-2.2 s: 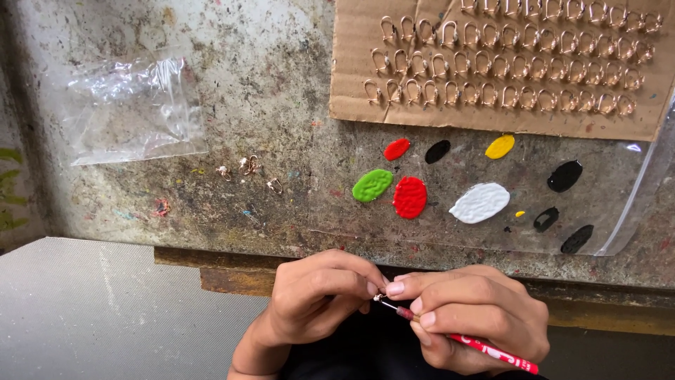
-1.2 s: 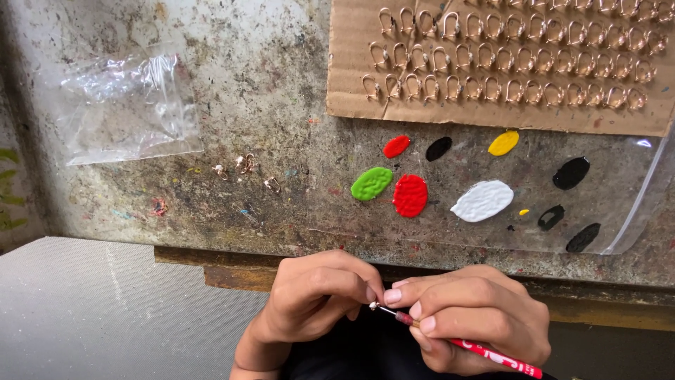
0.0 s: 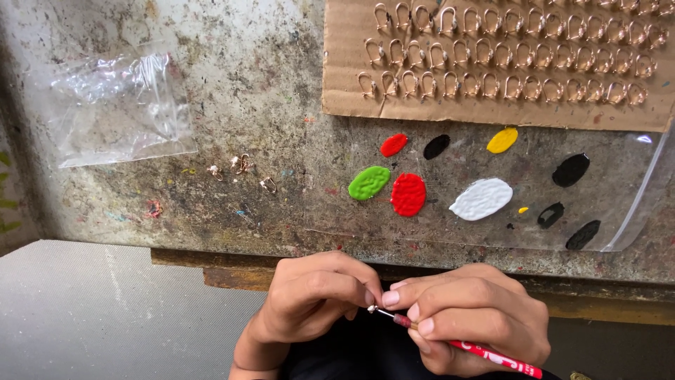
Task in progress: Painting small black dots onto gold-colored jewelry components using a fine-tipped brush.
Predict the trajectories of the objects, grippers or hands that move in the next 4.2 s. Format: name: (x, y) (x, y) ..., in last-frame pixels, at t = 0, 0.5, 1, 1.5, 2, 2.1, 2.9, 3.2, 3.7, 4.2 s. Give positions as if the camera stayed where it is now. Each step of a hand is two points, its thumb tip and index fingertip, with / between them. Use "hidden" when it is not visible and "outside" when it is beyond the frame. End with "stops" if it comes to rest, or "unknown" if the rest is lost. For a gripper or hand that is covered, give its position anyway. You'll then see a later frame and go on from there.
red fine-tipped brush: (461, 344) (460, 344) (461, 344) (461, 344) (481, 351) (485, 350) outside (494, 363) (471, 342) (471, 339)
small gold jewelry component: (372, 307) (372, 307) (373, 308) (373, 308) (373, 305) (373, 308) (394, 310) (380, 312) (383, 299) (385, 296)
left hand: (359, 292)/(366, 298) (360, 293)/(366, 298) (360, 293)/(367, 298) (360, 293)/(367, 297) (369, 300)/(361, 304) (371, 306)/(361, 307) (387, 300)/(380, 312) (376, 298)/(373, 296) (377, 288)/(376, 288) (377, 285)/(378, 286)
right hand: (418, 336)/(421, 328) (416, 336)/(421, 328) (417, 337)/(421, 327) (417, 336)/(421, 328) (439, 335)/(448, 332) (446, 333)/(456, 332) (626, 335)/(622, 323) (444, 347)/(448, 343) (421, 317)/(429, 323) (422, 321)/(426, 320)

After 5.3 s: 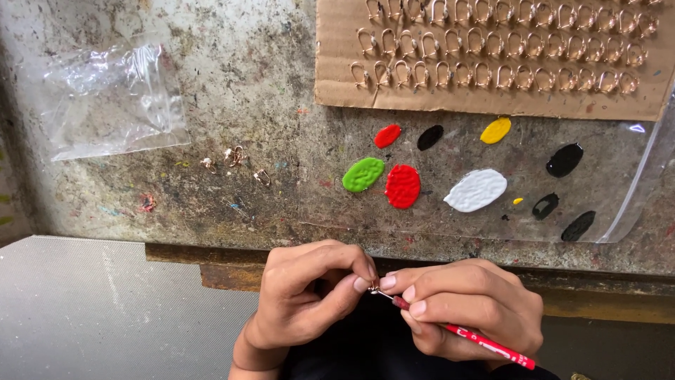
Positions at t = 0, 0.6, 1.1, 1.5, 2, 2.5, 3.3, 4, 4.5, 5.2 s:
red fine-tipped brush: (457, 329) (457, 330) (458, 330) (458, 330) (457, 330) (457, 330) (458, 331) (459, 331) (458, 331) (473, 342)
right hand: (407, 314)/(417, 313) (409, 315)/(418, 313) (409, 317)/(417, 312) (410, 317)/(418, 312) (409, 318)/(417, 313) (409, 321)/(417, 313) (410, 319)/(417, 312) (411, 322)/(419, 313) (411, 322)/(417, 313) (425, 324)/(436, 319)

